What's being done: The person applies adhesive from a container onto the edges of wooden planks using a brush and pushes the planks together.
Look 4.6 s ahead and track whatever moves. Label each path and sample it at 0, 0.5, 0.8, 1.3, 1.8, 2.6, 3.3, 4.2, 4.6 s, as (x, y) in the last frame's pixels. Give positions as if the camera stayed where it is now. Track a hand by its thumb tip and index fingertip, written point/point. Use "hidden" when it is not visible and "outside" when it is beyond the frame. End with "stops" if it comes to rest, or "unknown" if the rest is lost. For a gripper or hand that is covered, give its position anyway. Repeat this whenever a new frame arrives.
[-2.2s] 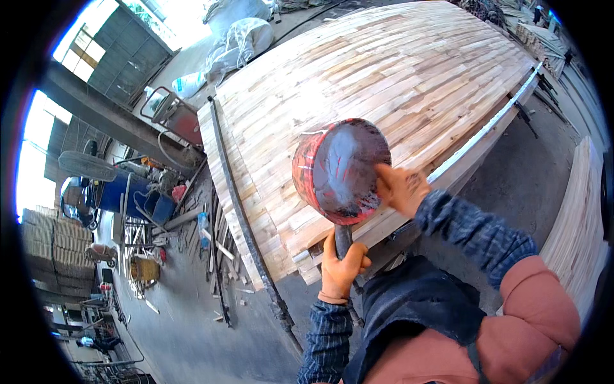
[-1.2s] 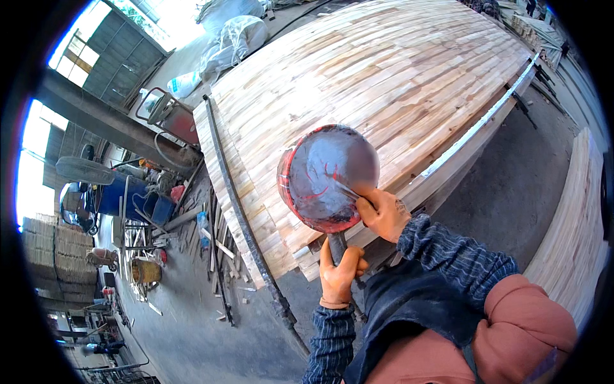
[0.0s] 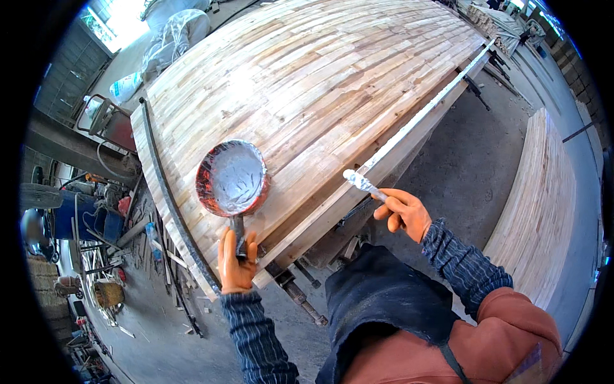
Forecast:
small glue brush: (365, 184) (373, 179) (371, 184) (380, 170) (386, 166) (332, 210) (310, 232) (343, 187) (316, 211)
long wooden plank: (384, 161) (377, 165) (377, 164) (389, 153) (396, 153) (380, 166) (367, 181) (364, 178) (350, 190)
left hand: (228, 235)/(231, 227) (267, 269)/(249, 259) (267, 267)/(259, 258) (263, 264)/(256, 257) (259, 261)/(252, 254) (261, 261)/(253, 253) (264, 260)/(257, 251) stops
right hand: (389, 197)/(377, 194) (395, 193)/(387, 184) (397, 204)/(386, 189) (406, 187)/(395, 174) (408, 184)/(402, 170) (359, 221)/(348, 212) (337, 251)/(338, 251) (358, 185)/(355, 181) (340, 229)/(331, 213)

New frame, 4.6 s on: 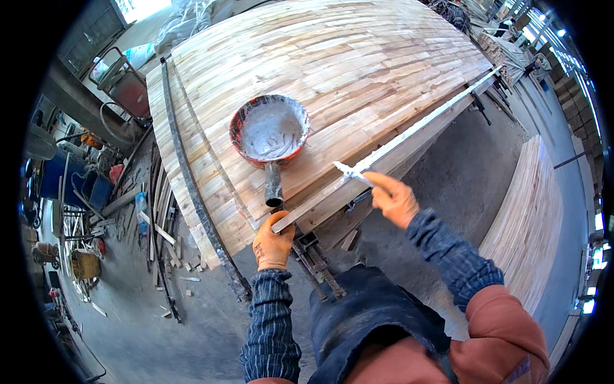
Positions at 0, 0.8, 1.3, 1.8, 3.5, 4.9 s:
red glue pot with handle: (270, 132) (270, 132) (270, 132) (270, 132) (239, 156) (253, 136)
small glue brush: (353, 174) (359, 175) (350, 195) (361, 182) (245, 196) (317, 218)
long wooden plank: (391, 154) (392, 155) (387, 156) (386, 156) (407, 155) (386, 160)
left hand: (290, 225)/(284, 215) (290, 225)/(282, 214) (290, 224)/(282, 215) (284, 230)/(271, 214) (249, 247)/(238, 225) (288, 228)/(279, 215)
right hand: (375, 193)/(367, 178) (373, 199)/(371, 184) (365, 216)/(360, 203) (384, 203)/(380, 187) (253, 205)/(258, 204) (341, 235)/(336, 220)

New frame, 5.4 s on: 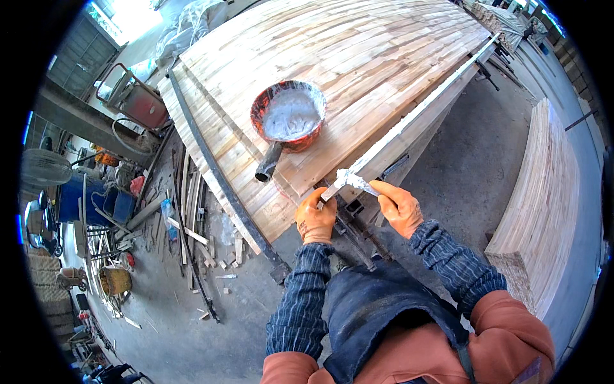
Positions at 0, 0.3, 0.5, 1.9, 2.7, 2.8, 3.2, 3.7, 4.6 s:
small glue brush: (359, 182) (352, 190) (341, 201) (374, 167) (434, 115) (432, 110) (424, 137) (364, 144) (359, 162)
long wooden plank: (417, 121) (413, 121) (411, 123) (419, 115) (444, 95) (445, 93) (441, 95) (425, 104) (417, 112)
left hand: (332, 198)/(324, 190) (333, 198)/(326, 190) (331, 200)/(324, 190) (329, 203)/(322, 194) (324, 204)/(315, 199) (321, 206)/(310, 199) (318, 208)/(308, 201) (328, 205)/(317, 195) (333, 204)/(324, 190)
right hand: (383, 197)/(378, 183) (378, 207)/(372, 194) (368, 215)/(361, 199) (397, 185)/(394, 170) (448, 129)/(444, 118) (450, 128)/(444, 114) (446, 142)/(439, 129) (387, 133)/(377, 134) (387, 160)/(375, 158)

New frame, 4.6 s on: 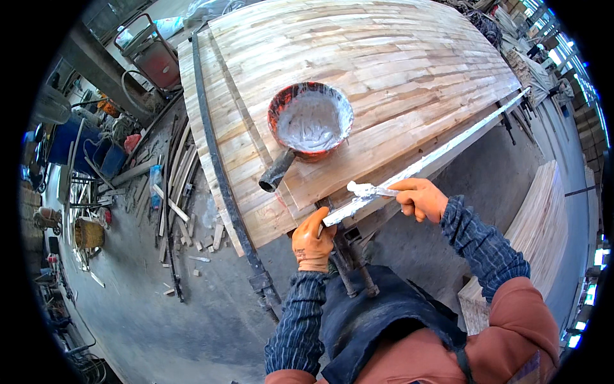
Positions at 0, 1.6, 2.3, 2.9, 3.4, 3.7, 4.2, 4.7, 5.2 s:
small glue brush: (370, 191) (472, 156) (448, 157) (455, 150) (454, 147) (457, 135) (325, 129) stops
long wooden plank: (443, 157) (443, 142) (409, 163) (414, 174) (415, 178) (415, 172) (418, 160) (411, 171) (400, 163)
left hand: (330, 225)/(326, 210) (281, 237)/(269, 229) (292, 224)/(289, 223) (308, 219)/(309, 218) (307, 226)/(308, 223) (305, 228)/(304, 226) (306, 220)/(299, 219) (312, 230)/(294, 230) (305, 229)/(290, 230)
right hand: (400, 198)/(387, 191) (457, 168)/(456, 158) (437, 166)/(432, 165) (438, 161)/(438, 160) (446, 157)/(444, 159) (450, 155)/(452, 151) (349, 129)/(347, 113) (361, 289)/(356, 285) (357, 277)/(344, 275)

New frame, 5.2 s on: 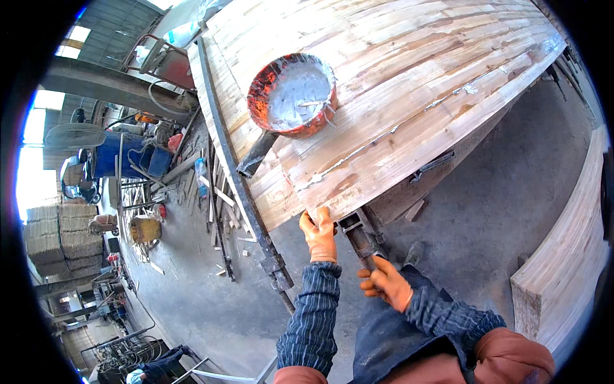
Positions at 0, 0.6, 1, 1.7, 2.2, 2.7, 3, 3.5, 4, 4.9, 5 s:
red glue pot with handle: (292, 96) (292, 96) (292, 96) (292, 96) (292, 96) (292, 96) (292, 96) (292, 96) (292, 96) (339, 65) (351, 62)
long wooden plank: (434, 125) (441, 124) (443, 127) (453, 116) (464, 116) stops
left hand: (321, 209)/(309, 210) (328, 201)/(313, 200) (325, 202)/(323, 198) (320, 214)/(312, 199) (344, 255)/(328, 251) (377, 267)/(389, 262) (389, 256)/(385, 249) (390, 237)/(390, 229) (384, 246)/(387, 240) (403, 250)/(415, 256) (403, 251)/(416, 258)
right hand: (376, 263)/(366, 259) (381, 263)/(368, 269) (379, 260)/(360, 271) (360, 277)/(360, 263) (425, 257)/(418, 245) (545, 225)/(542, 220) (506, 199)/(500, 193) (466, 205)/(461, 199) (474, 223)/(466, 215) (322, 104)/(314, 110) (338, 102)/(329, 107)

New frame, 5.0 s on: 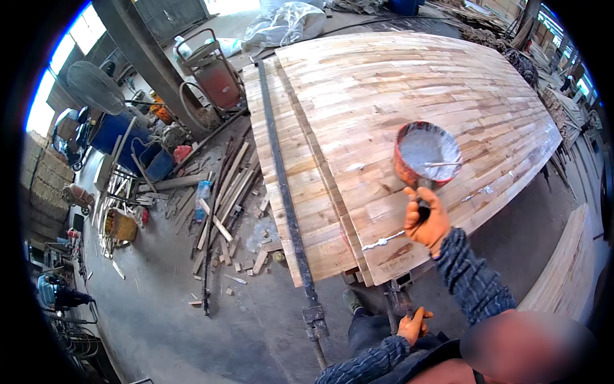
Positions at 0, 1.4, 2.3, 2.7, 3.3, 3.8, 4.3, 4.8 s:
red glue pot with handle: (428, 156) (454, 156) stops
long metal bar clamp: (284, 190) (284, 190) (284, 190) (284, 190) (287, 201) (312, 188) (306, 169) (296, 157)
left hand: (422, 308)/(430, 315) (411, 308)/(414, 308) (407, 311)/(413, 313) (409, 313)/(418, 315) (330, 338)/(328, 340) (348, 335)/(350, 328) (277, 228)/(286, 223) (298, 139)/(303, 144)
right hand: (420, 187)/(409, 188) (476, 294)/(466, 293) (462, 295)/(453, 292) (453, 293)/(445, 290) (430, 292)/(428, 279) (383, 335)/(383, 324) (348, 304)/(372, 297) (339, 260)/(349, 255)

